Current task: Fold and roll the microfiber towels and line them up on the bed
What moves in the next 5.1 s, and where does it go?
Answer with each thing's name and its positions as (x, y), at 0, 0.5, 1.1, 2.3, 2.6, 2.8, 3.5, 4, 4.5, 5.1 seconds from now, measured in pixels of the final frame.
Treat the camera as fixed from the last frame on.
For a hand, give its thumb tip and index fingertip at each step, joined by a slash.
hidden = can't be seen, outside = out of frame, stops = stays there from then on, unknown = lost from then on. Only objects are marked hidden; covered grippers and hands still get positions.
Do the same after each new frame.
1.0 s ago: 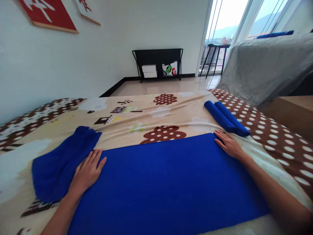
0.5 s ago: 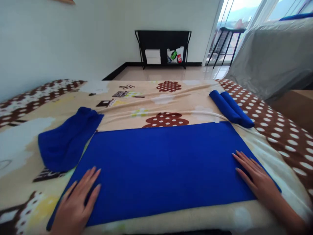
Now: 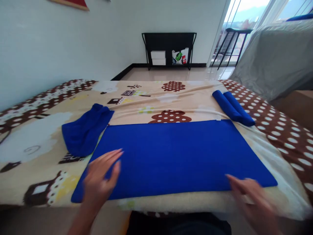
blue microfiber towel: (170, 155) (171, 156) (181, 156) (179, 94) (174, 148) (175, 148) (176, 151) stops
left hand: (118, 167)/(122, 154) (170, 125)/(169, 121) (165, 103)/(164, 103) (103, 97)/(97, 92) (135, 181)/(132, 172) (137, 181)/(135, 171) (130, 193)/(130, 185) (134, 196)/(134, 190) (123, 191)/(120, 185) (148, 186)/(148, 169)
right hand: (234, 190)/(230, 179) (185, 200)/(176, 188) (214, 213)/(206, 210) (268, 90)/(262, 79) (223, 173)/(217, 162) (224, 176)/(219, 165) (229, 190)/(230, 177) (227, 192)/(227, 178) (232, 187)/(233, 174) (212, 183)/(213, 164)

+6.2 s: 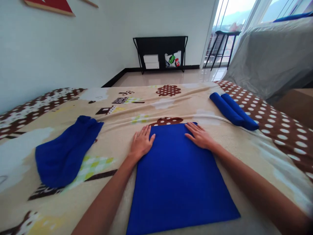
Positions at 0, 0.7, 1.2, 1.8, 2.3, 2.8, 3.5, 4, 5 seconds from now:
blue microfiber towel: (178, 172) (178, 172) (178, 172) (177, 175) (175, 168) (176, 169) (175, 170) (176, 169) (175, 161)
left hand: (156, 135)/(153, 126) (179, 185)/(182, 166) outside/(144, 218) (121, 234)/(133, 226) (130, 211)/(132, 206) (132, 216)/(138, 207) (179, 222)/(189, 205) (143, 222)/(149, 203) (155, 197)/(160, 187)
right hand: (183, 136)/(182, 126) (183, 181)/(174, 165) (233, 226)/(220, 206) (246, 223)/(232, 214) (231, 197)/(225, 188) (234, 200)/(228, 196) (217, 207)/(210, 193) (223, 227)/(217, 198) (204, 190)/(196, 179)

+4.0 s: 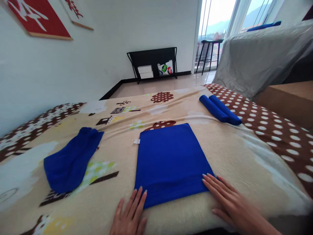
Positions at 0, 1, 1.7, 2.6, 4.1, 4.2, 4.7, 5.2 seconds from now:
blue microfiber towel: (171, 164) (169, 159) (170, 160) (168, 158) (169, 164) stops
left hand: (145, 213)/(149, 195) (154, 189)/(157, 180) (162, 191)/(164, 175) (142, 197)/(150, 181) (166, 191)/(171, 174) (166, 187)/(167, 170) (169, 185)/(172, 168) (139, 196)/(144, 183)
right hand: (213, 209)/(205, 183) (194, 178)/(188, 171) (187, 184)/(180, 170) (208, 178)/(199, 165) (177, 188)/(170, 172) (178, 185)/(172, 169) (175, 185)/(170, 168) (212, 175)/(203, 164)

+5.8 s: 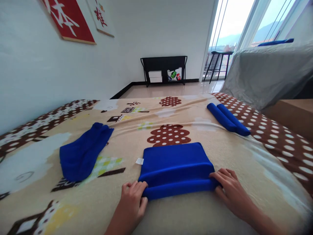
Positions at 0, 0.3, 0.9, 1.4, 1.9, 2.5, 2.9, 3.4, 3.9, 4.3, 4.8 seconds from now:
blue microfiber towel: (177, 173) (176, 169) (176, 167) (176, 165) (175, 169) (176, 168) (175, 169) (175, 165) (175, 174) stops
left hand: (139, 195)/(148, 188) (170, 190)/(178, 175) (174, 187)/(178, 172) (174, 182)/(178, 168) (161, 178)/(163, 166) (169, 174)/(170, 162) (146, 171)/(149, 158) (145, 181)/(153, 172) (164, 184)/(170, 169) (156, 183)/(158, 170) (155, 175)/(156, 164)
right hand: (220, 183)/(211, 178) (194, 187)/(182, 175) (183, 187)/(178, 169) (180, 181)/(176, 167) (194, 174)/(190, 162) (186, 171)/(182, 159) (202, 160)/(199, 149) (212, 174)/(202, 168) (193, 177)/(183, 166) (192, 175)/(191, 160) (192, 168)/(189, 156)

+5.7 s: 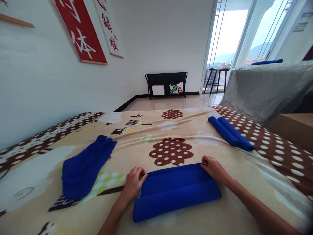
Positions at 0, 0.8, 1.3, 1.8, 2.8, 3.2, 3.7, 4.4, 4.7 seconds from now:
blue microfiber towel: (176, 191) (178, 191) (178, 190) (175, 180) (172, 169) (172, 169) (173, 168) (173, 167) (189, 181)
left hand: (147, 174)/(145, 176) (149, 192)/(150, 178) (139, 217)/(152, 201) (168, 193)/(176, 172) (166, 180)/(168, 163) (159, 177)/(158, 163) (167, 176)/(168, 161) (155, 176)/(154, 164) (165, 203)/(166, 185)
right hand: (202, 164)/(203, 165) (204, 180)/(198, 167) (220, 197)/(206, 187) (188, 186)/(176, 171) (185, 177)/(181, 160) (191, 174)/(187, 157) (179, 175)/(176, 160) (197, 169)/(192, 158) (223, 171)/(211, 161)

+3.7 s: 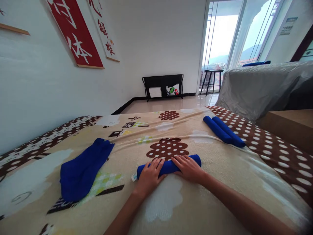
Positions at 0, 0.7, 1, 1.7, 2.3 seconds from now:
blue microfiber towel: (169, 166) (170, 167) (187, 183) (208, 228) outside
left hand: (164, 174)/(165, 160) (152, 175)/(151, 164) (162, 200)/(163, 183) (199, 227)/(198, 218) outside/(202, 218)
right hand: (176, 173)/(172, 159) (192, 166)/(188, 157) (212, 165)/(201, 156) outside outside

